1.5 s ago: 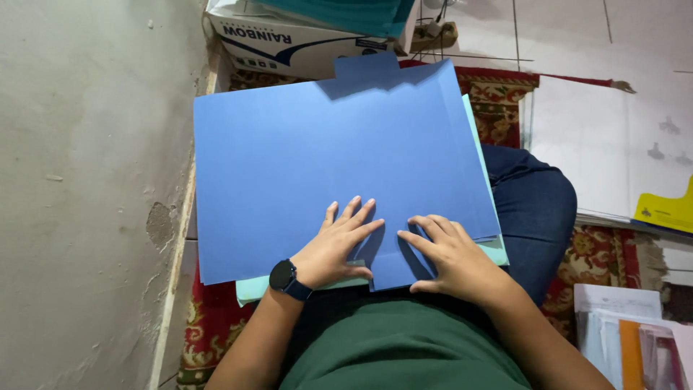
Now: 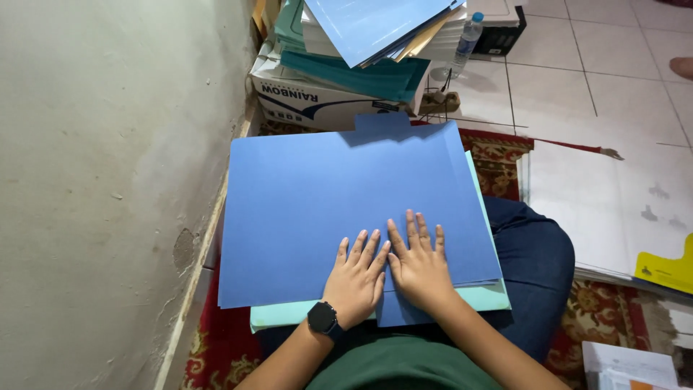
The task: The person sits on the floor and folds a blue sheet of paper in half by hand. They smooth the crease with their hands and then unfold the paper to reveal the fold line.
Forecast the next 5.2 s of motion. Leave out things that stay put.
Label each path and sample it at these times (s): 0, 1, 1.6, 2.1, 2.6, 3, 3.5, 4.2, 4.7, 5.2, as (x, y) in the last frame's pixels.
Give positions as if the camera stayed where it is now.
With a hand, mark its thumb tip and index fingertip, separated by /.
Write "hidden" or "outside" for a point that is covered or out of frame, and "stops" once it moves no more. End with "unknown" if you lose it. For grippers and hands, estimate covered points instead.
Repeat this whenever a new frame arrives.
blue paper folder sheet: (357, 214) (354, 210) (323, 202) (314, 223) (305, 223) (301, 223) stops
left hand: (384, 274)/(390, 243) (386, 284)/(395, 261) (371, 268)/(370, 260) (318, 308)/(346, 272) (378, 290)/(394, 266) (393, 293)/(414, 268) (399, 301)/(414, 268) stops
right hand: (389, 255)/(388, 222) (413, 282)/(410, 247) (402, 284)/(385, 259) (440, 260)/(451, 229) (426, 268)/(417, 236) (413, 264)/(410, 231) (402, 207)/(406, 179) (398, 177)/(403, 151) (404, 207)/(408, 179) (401, 191)/(406, 166)

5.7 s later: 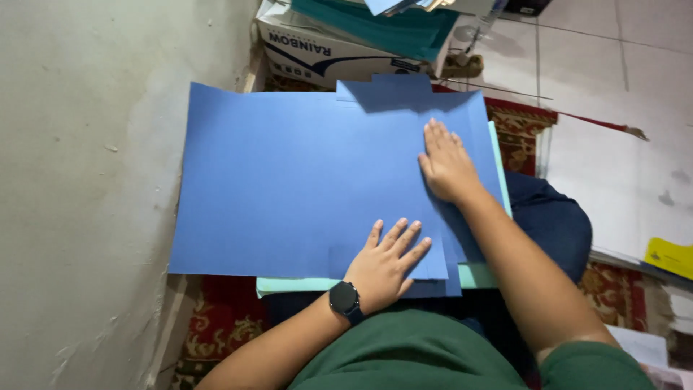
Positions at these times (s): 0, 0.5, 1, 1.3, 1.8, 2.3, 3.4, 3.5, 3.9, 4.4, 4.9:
blue paper folder sheet: (311, 185) (314, 185) (462, 279) (413, 210) (375, 179) (376, 200) (367, 206) stops
left hand: (410, 281)/(429, 240) (408, 271)/(429, 243) (400, 356)/outside (276, 199)/(265, 170) (268, 164)/(262, 147) (417, 207)/(404, 167) (410, 174)/(406, 146) (407, 172)/(401, 144) (412, 173)/(390, 140) (338, 165)/(309, 144) (356, 163)/(341, 138)
right hand: (419, 155)/(427, 128) (422, 182)/(429, 151) (540, 198)/(516, 177) (602, 193)/(565, 162) (478, 209)/(490, 182) (464, 208)/(474, 182) (413, 179)/(424, 147) (420, 169)/(432, 139) (439, 200)/(453, 170) (406, 164)/(421, 136) (368, 178)/(368, 144)

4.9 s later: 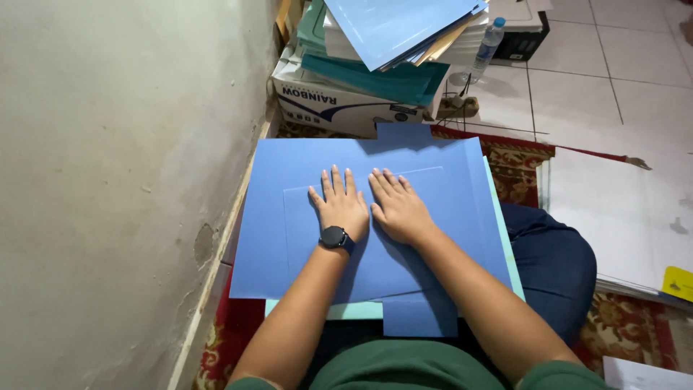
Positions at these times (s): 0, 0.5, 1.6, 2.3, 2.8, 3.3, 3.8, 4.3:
left hand: (361, 195)/(347, 172) (359, 193)/(345, 170) (330, 239)/(301, 217) (365, 190)/(340, 169) (364, 220)/(344, 194) (343, 236)/(309, 209) (374, 208)/(364, 183) (332, 265)/(311, 234)
right hand: (372, 208)/(371, 177) (449, 252)/(453, 219) (440, 246)/(465, 221) (394, 189)/(421, 167) (398, 205)/(410, 177) (436, 221)/(450, 193) (390, 203)/(396, 176) (447, 241)/(460, 211)

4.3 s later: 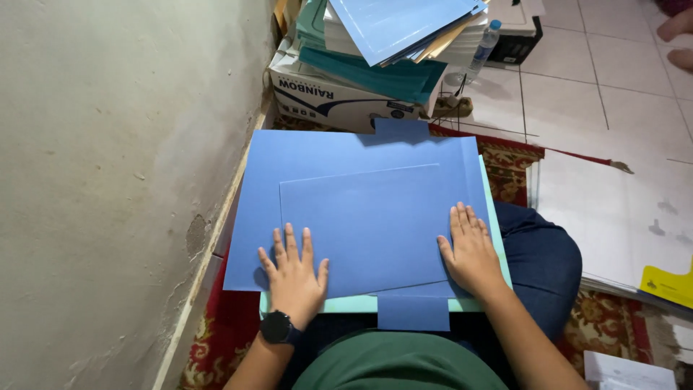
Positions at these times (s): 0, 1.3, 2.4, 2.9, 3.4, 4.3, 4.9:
blue paper folder sheet: (366, 229) (377, 233) (365, 198) (375, 70) outside (413, 37) (413, 37)
left hand: (327, 260)/(306, 229) (362, 261)/(348, 224) (352, 240)/(366, 239) (352, 221)/(371, 221) (374, 243)/(373, 244) (389, 274)/(392, 245) (388, 270)/(391, 266)
right hand: (440, 238)/(453, 208) (448, 237)/(465, 216) (443, 244)/(429, 246) (436, 171)/(442, 154) (416, 35)/(430, 34) (416, 335)/(397, 285) (432, 270)/(425, 276)

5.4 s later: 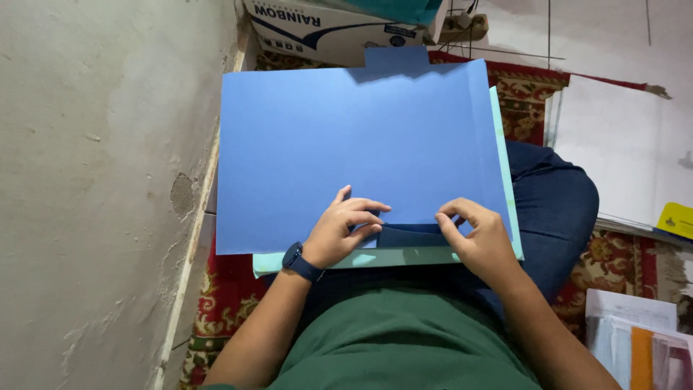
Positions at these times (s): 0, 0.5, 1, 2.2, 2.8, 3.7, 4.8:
left hand: (381, 227)/(381, 228) (381, 230)/(387, 212) (378, 223)/(383, 212) (360, 219)/(376, 191) (398, 260)/(402, 219) (400, 238)/(394, 233) (369, 230)/(385, 214)
right hand: (439, 216)/(434, 221) (407, 251)/(396, 225) (387, 244)/(391, 203) (377, 225)/(377, 186) (413, 207)/(426, 170) (416, 240)/(406, 211) (433, 230)/(424, 213)

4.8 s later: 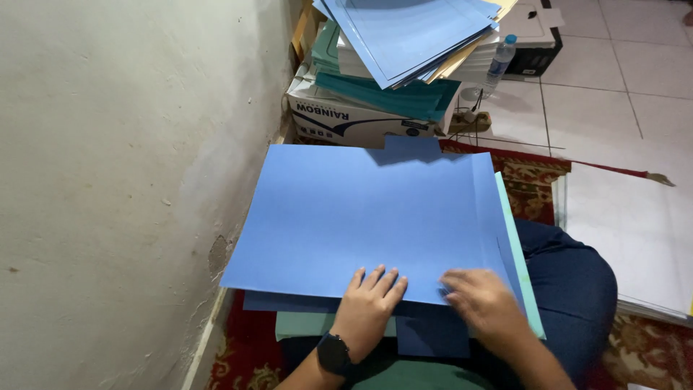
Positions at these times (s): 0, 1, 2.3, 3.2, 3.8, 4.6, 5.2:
blue paper folder sheet: (370, 222) (370, 224) (330, 231) (344, 231) stops
left hand: (390, 294)/(405, 279) (369, 322)/(351, 333) (407, 302)/(425, 282) (405, 317)/(435, 306) (412, 317)/(432, 302) (409, 318)/(432, 300) (394, 313)/(432, 299)
right hand: (450, 297)/(441, 280) (490, 293)/(503, 248) (445, 274)/(456, 247) (449, 295)/(439, 279) (433, 273)/(443, 238) (435, 264)/(446, 232) (440, 233)/(448, 204)

